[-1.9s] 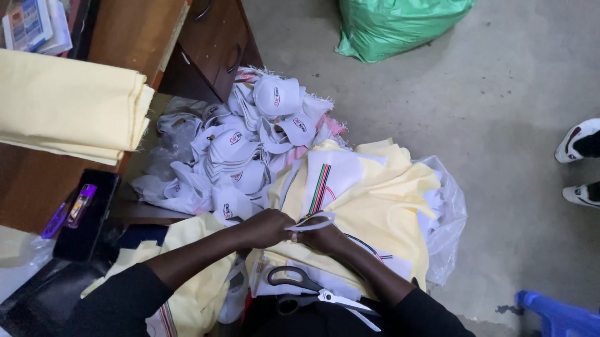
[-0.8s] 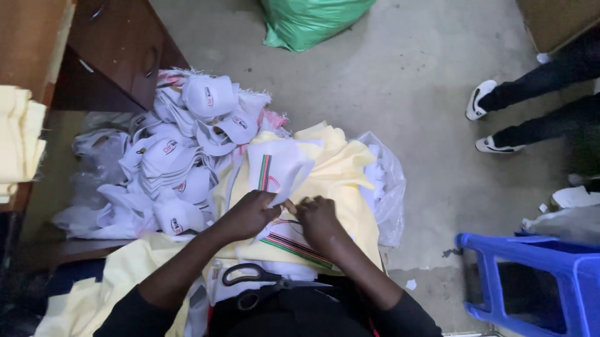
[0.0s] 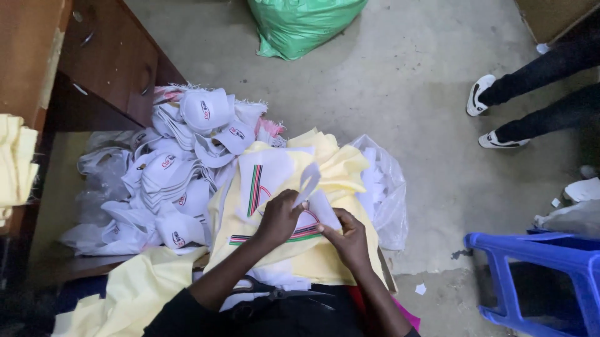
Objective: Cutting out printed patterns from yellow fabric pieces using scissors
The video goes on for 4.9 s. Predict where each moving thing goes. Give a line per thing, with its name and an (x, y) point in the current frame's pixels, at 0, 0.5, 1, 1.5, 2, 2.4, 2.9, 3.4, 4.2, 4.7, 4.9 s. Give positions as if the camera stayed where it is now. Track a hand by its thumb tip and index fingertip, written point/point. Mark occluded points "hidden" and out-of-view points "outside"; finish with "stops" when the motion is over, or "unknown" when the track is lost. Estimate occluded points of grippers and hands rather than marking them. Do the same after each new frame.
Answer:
black-handled scissors: (274, 293) (274, 293) hidden hidden hidden (266, 293) (174, 311) (237, 228) (239, 197) (273, 175) (273, 164)
yellow embroidered fabric piece: (323, 201) (315, 202) (314, 197) (314, 197) (314, 197) (295, 213) (312, 207) (307, 204) (300, 197) (315, 204) (344, 216)
long white backing strip: (312, 192) (282, 180) (381, 223) (371, 175) hidden hidden hidden hidden hidden hidden hidden
small white backing scrap: hidden hidden hidden hidden hidden hidden hidden hidden (273, 204) (296, 230) (293, 192)
left hand: (302, 206)/(301, 202) (291, 179)/(300, 196) (366, 214)/(392, 190) (362, 176)/(368, 174) (259, 278)/(260, 280) (240, 311)/(245, 286) outside/(176, 321) (274, 255)/(260, 242) (270, 216)/(264, 222) (283, 220)/(281, 213) (273, 206)/(266, 208)
right hand: (316, 227)/(323, 212) (323, 222)/(329, 202) (387, 202)/(376, 187) (386, 172)/(383, 173) (389, 174)/(379, 168) (345, 214)/(328, 207) (358, 171)/(355, 179) (254, 209)/(267, 220) (282, 191)/(274, 197) (290, 241)/(300, 250) (288, 200)/(284, 209)

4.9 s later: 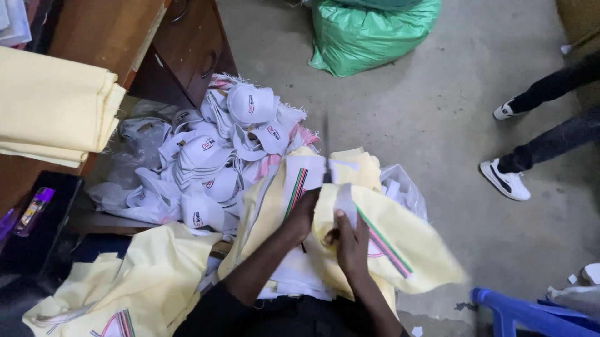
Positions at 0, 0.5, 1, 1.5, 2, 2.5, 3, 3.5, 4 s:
black-handled scissors: (327, 173) (289, 269) (278, 250) (283, 235) (278, 229) (265, 210) (287, 195) (91, 297) (320, 198)
yellow embroidered fabric piece: (380, 239) (354, 225) (348, 222) (341, 216) (331, 208) (316, 205) (321, 206) (119, 305) (143, 280)
yellow embroidered fabric piece: (291, 192) (291, 192) (291, 192) (291, 192) (291, 192) (291, 192) (291, 192) (291, 192) (319, 219)
small white backing scrap: (345, 204) (321, 192) (322, 193) (311, 206) (300, 218) (280, 224) (366, 220) (345, 225) hidden
long white backing strip: hidden hidden hidden hidden hidden hidden hidden (318, 206) (319, 231)
left hand: (320, 212)/(312, 213) (280, 307)/(272, 314) (272, 287)/(266, 288) (273, 272)/(269, 275) (271, 264)/(265, 260) (269, 234)/(259, 238) (276, 215)/(272, 203) (149, 268)/(140, 267) (304, 218)/(302, 211)
right hand: (339, 211)/(332, 218) (325, 198)/(318, 205) (319, 206)/(311, 201) (305, 217)/(297, 206) (293, 227)/(300, 244) (283, 230)/(274, 222) (366, 232)/(358, 221) (354, 224)/(345, 220) (316, 224)/(324, 231)

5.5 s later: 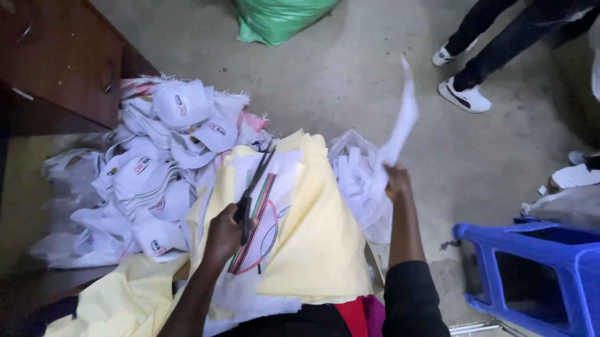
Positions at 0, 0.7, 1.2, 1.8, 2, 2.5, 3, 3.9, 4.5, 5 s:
black-handled scissors: (247, 195) (294, 195) (209, 195) (214, 198) (226, 197) (362, 270) (357, 285) (202, 198) (220, 177) (216, 171)
yellow embroidered fabric piece: (277, 220) (261, 209) (263, 223) (260, 217) (264, 221) (272, 220) (273, 222) (261, 221) (259, 217) (265, 222)
left hand: (249, 222)/(245, 218) (287, 218)/(285, 211) (214, 225)/(199, 219) (225, 224)/(211, 222) (220, 225)/(221, 219) (331, 288)/(331, 273) (341, 294)/(325, 283) (215, 228)/(213, 230) (230, 202)/(224, 197) (234, 203)/(231, 196)
right hand: (378, 158)/(380, 157) (311, 212)/(291, 211) (298, 221)/(285, 221) (281, 231)/(279, 227) (288, 226)/(281, 229) (321, 223)/(306, 247) (324, 220)/(289, 213) (237, 265)/(228, 249) (236, 236)/(235, 212) (249, 229)/(243, 219)

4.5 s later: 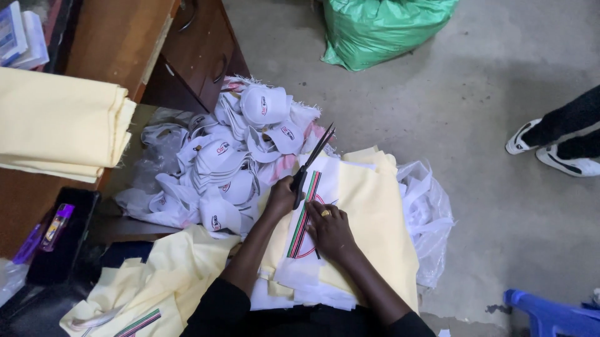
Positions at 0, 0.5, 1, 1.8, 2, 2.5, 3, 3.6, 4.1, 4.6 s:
black-handled scissors: (303, 170) (302, 164) (242, 141) (314, 180) (294, 212) (280, 215) (293, 201) (287, 199) (280, 202) (277, 236)
yellow embroidered fabric piece: (328, 215) (332, 221) (332, 220) (327, 221) (328, 222) (326, 223) (326, 223) (326, 224) (330, 224) (358, 168)
long white backing strip: hidden (314, 192) (291, 185) (339, 198) (338, 204) (336, 209) (329, 216) (324, 224) (332, 218) (339, 219)
left hand: (306, 194)/(300, 189) (311, 195)/(309, 189) (284, 174)/(274, 168) (319, 207)/(309, 209) (288, 241)/(281, 238) (264, 245)/(256, 245) (275, 228)/(267, 229) (264, 214)/(259, 212) (249, 208)/(250, 196) (265, 277)/(272, 273)
right hand: (306, 225)/(308, 205) (316, 224)/(311, 214) (313, 221)/(304, 204) (333, 180)/(336, 196) (335, 182)/(337, 195) (334, 185)/(338, 198) (312, 190)/(320, 209) (315, 202)/(313, 199) (333, 196)/(331, 204) (318, 213)/(329, 216)

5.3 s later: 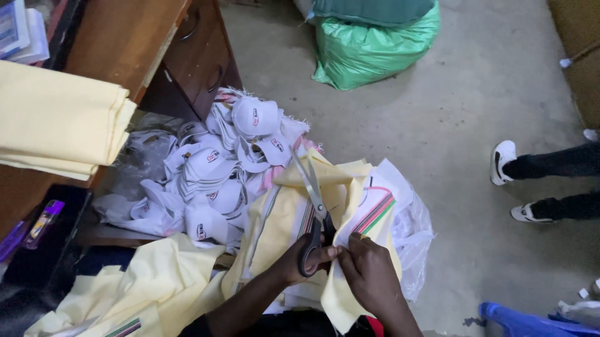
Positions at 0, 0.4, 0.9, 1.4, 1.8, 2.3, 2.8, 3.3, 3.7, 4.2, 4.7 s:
black-handled scissors: (319, 213) (272, 249) (264, 279) (269, 266) (275, 254) (276, 244) (278, 241) (279, 234) (297, 242) (293, 190) (297, 202)
yellow embroidered fabric piece: (352, 215) (340, 221) (341, 222) (336, 224) (333, 223) (336, 223) (335, 224) (335, 220) (328, 222) (352, 215) (336, 214)
long white backing strip: (349, 225) (311, 240) (310, 241) (304, 253) (301, 257) (303, 257) (304, 258) (308, 261) (387, 252) (370, 244) (348, 234)
left hand: (337, 250)/(338, 254) (269, 277)/(266, 288) (243, 320)/(239, 325) (252, 291)/(240, 301) (260, 272)/(244, 284) (254, 262)/(243, 269) (253, 260)/(246, 262) (254, 249)/(246, 255) (277, 275)/(276, 277) (321, 230)/(315, 212) (322, 233)/(313, 229)
right hand: (341, 249)/(352, 263) (305, 233)/(304, 245) (312, 233)/(314, 224) (301, 245)/(318, 258) (298, 250)/(316, 258) (298, 253)/(291, 250) (302, 250)/(290, 246) (306, 248)/(295, 242) (382, 222)/(394, 220) (385, 242)/(381, 241) (385, 230)/(359, 239)

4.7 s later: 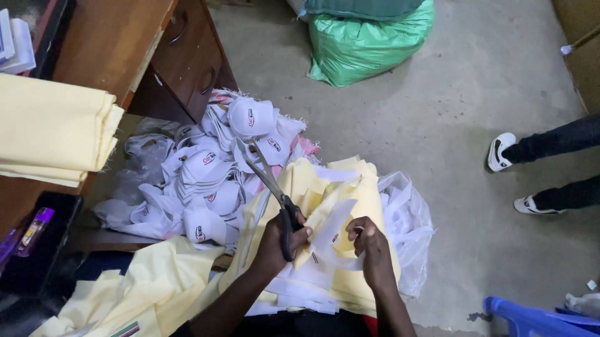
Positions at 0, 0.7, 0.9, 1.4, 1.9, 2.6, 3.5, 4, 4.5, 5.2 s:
black-handled scissors: (284, 200) (288, 238) (272, 276) (244, 260) (258, 248) (255, 252) (259, 229) (295, 199) (272, 189) (311, 220)
yellow embroidered fabric piece: (323, 211) (323, 210) (318, 208) (304, 199) (308, 203) (308, 204) (305, 207) (309, 216) (301, 230) (305, 226)
long white backing strip: (336, 229) (352, 228) (330, 213) (308, 198) (307, 207) (297, 221) (283, 236) (373, 229) (389, 313) (383, 240)
left hand: (311, 230)/(302, 226) (289, 273)/(280, 273) (249, 318)/(248, 317) (227, 301)/(221, 307) (244, 280)/(241, 275) (241, 285)/(236, 285) (244, 260)/(240, 265) (296, 225)/(278, 201) (278, 210)/(267, 201) (307, 258)/(306, 251)
right hand: (371, 224)/(348, 235) (334, 233)/(341, 251) (314, 218)/(328, 232) (289, 207)/(301, 228) (281, 220)/(285, 232) (276, 233)/(273, 240) (269, 249)/(267, 244) (358, 234)/(356, 239) (419, 308)/(418, 318) (405, 220)/(400, 219)

